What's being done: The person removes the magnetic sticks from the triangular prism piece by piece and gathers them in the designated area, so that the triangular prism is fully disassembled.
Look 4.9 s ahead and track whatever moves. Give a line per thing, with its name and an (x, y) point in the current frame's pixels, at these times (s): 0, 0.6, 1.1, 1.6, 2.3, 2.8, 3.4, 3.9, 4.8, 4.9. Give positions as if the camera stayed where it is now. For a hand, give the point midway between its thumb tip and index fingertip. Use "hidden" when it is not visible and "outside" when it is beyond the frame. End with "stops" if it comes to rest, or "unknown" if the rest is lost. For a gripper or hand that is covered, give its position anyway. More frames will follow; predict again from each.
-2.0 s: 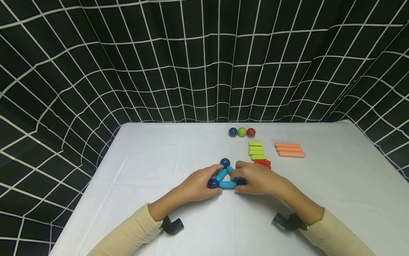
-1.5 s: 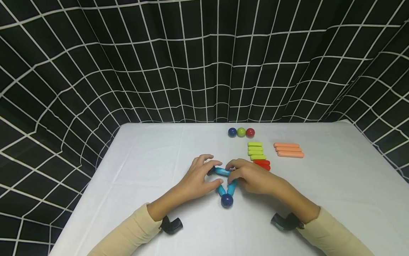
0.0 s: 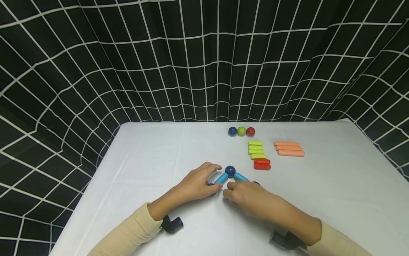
dark blue magnetic ball: (255, 185) (248, 182) (245, 179) (245, 179) (245, 179) (245, 179) (245, 179) (239, 179) (231, 176) (232, 173)
dark blue magnetic ball: (230, 171) (222, 171) (219, 171) (219, 170) (219, 170) (219, 170) (219, 170) (211, 178) hidden hidden
dark blue magnetic ball: (210, 185) (209, 191) (209, 197) (208, 197) (208, 197) (209, 197) (208, 197) (209, 208) (198, 212) (198, 212)
light blue magnetic stick: (244, 200) (250, 198) (269, 177) (265, 171) stops
light blue magnetic stick: (242, 178) (235, 177) (232, 174) (232, 174) (232, 174) (232, 174) (232, 174) (225, 179) (214, 184) (215, 183)
light blue magnetic stick: (221, 179) (216, 182) (213, 181) (212, 181) (213, 181) (213, 181) (213, 181) (211, 194) (200, 200) (200, 200)
left hand: (226, 177) (222, 176) (220, 174) (220, 174) (220, 174) (220, 174) (221, 174) (221, 179) (221, 186) (221, 186)
right hand: (235, 201) (254, 203) (272, 181) (269, 168) (266, 168) (267, 168) (265, 169) (245, 182) (232, 179) (234, 176)

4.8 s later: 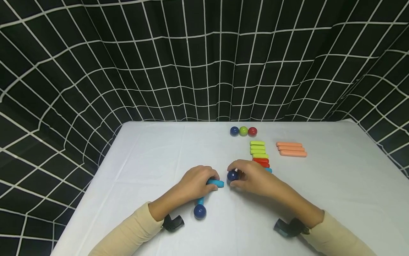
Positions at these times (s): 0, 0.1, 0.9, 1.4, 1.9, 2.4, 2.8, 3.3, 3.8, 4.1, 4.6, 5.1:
dark blue magnetic ball: (233, 176) (234, 173) (228, 131) stops
light blue magnetic stick: (216, 183) (216, 183) (216, 183) (216, 183) (216, 183) (216, 183) (216, 183) (214, 183) (220, 182) (234, 181) (258, 181) (262, 176)
left hand: (222, 186) (222, 186) (222, 186) (222, 186) (222, 186) (223, 185) (213, 177) (210, 181) stops
right hand: (234, 179) (235, 176) (229, 133) (228, 131) (227, 132) (226, 132) (220, 158) (215, 186) (219, 186) (233, 184) (259, 185) (263, 179)

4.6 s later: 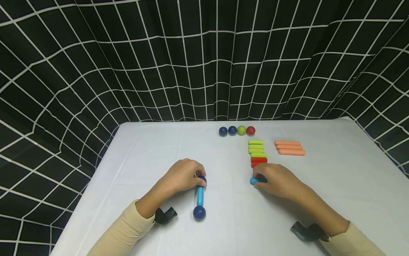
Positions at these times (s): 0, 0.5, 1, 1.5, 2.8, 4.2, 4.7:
dark blue magnetic ball: (202, 181) (203, 181) (204, 182) (217, 186) (227, 178) (226, 175) (227, 175)
dark blue magnetic ball: (199, 213) (201, 213) (204, 217) (211, 218) (202, 177) stops
light blue magnetic stick: (257, 181) (260, 176) (261, 175) hidden (266, 175) stops
light blue magnetic stick: (200, 196) (201, 196) (204, 200) (214, 202) (214, 179) (213, 175) (213, 175)
left hand: (210, 182) (211, 182) (215, 185) (215, 193) (211, 181) stops
right hand: (258, 184) (262, 178) (262, 177) (243, 183) (228, 179) (227, 176) (228, 176)

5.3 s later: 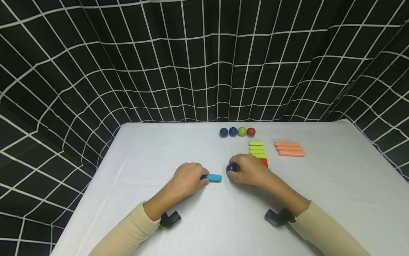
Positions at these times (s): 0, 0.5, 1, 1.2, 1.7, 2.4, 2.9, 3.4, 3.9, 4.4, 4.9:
dark blue magnetic ball: (231, 169) (214, 140) (212, 132) stops
light blue magnetic stick: (213, 178) (214, 179) (214, 180) (214, 180) (214, 180) (214, 181) (214, 180) (214, 180) (239, 189) (262, 186) (262, 183)
right hand: (231, 170) (217, 141) (214, 131) (214, 131) (216, 130) (213, 151) (215, 181) (215, 183) (239, 191) (263, 188) (266, 185)

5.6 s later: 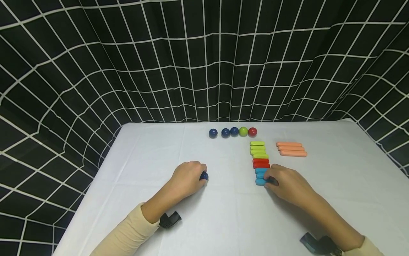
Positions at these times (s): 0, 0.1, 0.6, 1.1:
dark blue magnetic ball: (204, 176) (204, 176) (202, 160) (202, 139)
left hand: (209, 178) (210, 177) (210, 160) (207, 140)

